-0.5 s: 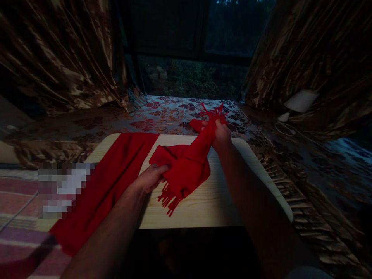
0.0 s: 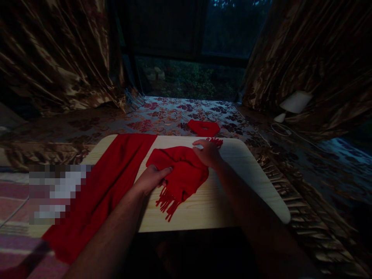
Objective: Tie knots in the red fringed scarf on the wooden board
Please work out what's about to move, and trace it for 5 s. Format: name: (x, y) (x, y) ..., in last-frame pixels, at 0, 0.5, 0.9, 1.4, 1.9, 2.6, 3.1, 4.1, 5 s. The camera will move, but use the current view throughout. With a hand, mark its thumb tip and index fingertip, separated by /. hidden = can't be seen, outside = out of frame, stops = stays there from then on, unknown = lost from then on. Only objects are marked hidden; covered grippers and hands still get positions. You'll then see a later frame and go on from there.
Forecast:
red fringed scarf: (183, 170) (187, 160) (185, 162) (189, 168) (188, 168) (189, 170) (188, 169) (188, 169) (192, 166)
left hand: (173, 168)/(168, 178) (168, 160)/(163, 163) (173, 169)/(173, 170) (187, 157)/(191, 156) (184, 159)/(184, 155) (184, 159)/(183, 158) (182, 157)/(182, 160) (182, 153)/(177, 146) (181, 149)/(179, 145)
right hand: (195, 146)/(194, 142) (203, 143)/(201, 141) (188, 156)/(185, 155) (185, 162)/(187, 158) (189, 156)/(189, 150) (184, 154)/(182, 149) (184, 154)/(180, 150) (186, 155)/(181, 147) (194, 137)/(193, 136)

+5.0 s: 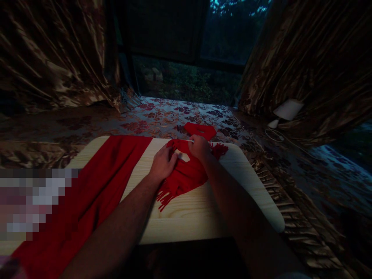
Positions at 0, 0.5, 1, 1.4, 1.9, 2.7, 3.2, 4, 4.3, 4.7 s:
red fringed scarf: (188, 171) (185, 167) (188, 168) (187, 168) (186, 168) (186, 160) (191, 157) stops
left hand: (176, 154)/(174, 149) (172, 152)/(172, 144) (174, 153)/(173, 145) (168, 151)/(170, 142) (164, 166)/(164, 169) (178, 187)/(172, 171) (179, 179)/(178, 178) (179, 173)/(178, 173) (188, 173)/(180, 167) (184, 169)/(182, 168)
right hand: (190, 142)/(189, 140) (187, 142)/(189, 138) (196, 146)/(197, 142) (199, 141)/(201, 134) (201, 157)/(201, 160) (186, 169)/(183, 167) (191, 171)/(182, 163) (200, 161)/(193, 152) (197, 165)/(190, 158) (202, 164)/(193, 152)

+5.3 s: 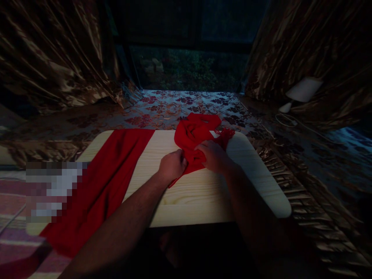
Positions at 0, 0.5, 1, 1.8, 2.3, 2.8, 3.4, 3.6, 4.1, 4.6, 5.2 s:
red fringed scarf: (194, 149) (193, 149) (182, 154) (189, 157) (191, 153) (190, 153) (190, 152) (189, 154) stops
left hand: (184, 159)/(182, 157) (187, 161)/(184, 155) (171, 150)/(169, 154) (187, 156)/(186, 151) (185, 156)/(185, 150) (183, 156)/(183, 150) (183, 154)/(183, 144) (174, 155)/(173, 146) (156, 161)/(158, 156) stops
right hand: (204, 160)/(195, 151) (207, 158)/(200, 146) (190, 171)/(177, 160) (197, 142)/(198, 147) (227, 145)/(229, 144) (205, 145)/(205, 140) (211, 141)/(218, 135) (223, 143)/(226, 137) (235, 153)/(231, 151) stops

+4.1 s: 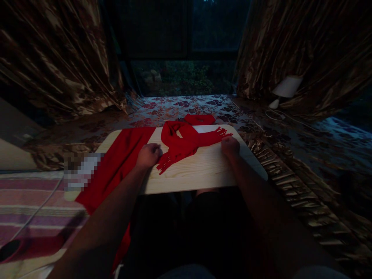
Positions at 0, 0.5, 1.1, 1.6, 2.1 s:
left hand: (159, 150)/(160, 147) (160, 150)/(160, 147) (160, 150)/(160, 147) (158, 147)/(159, 147) (154, 132)/(155, 134)

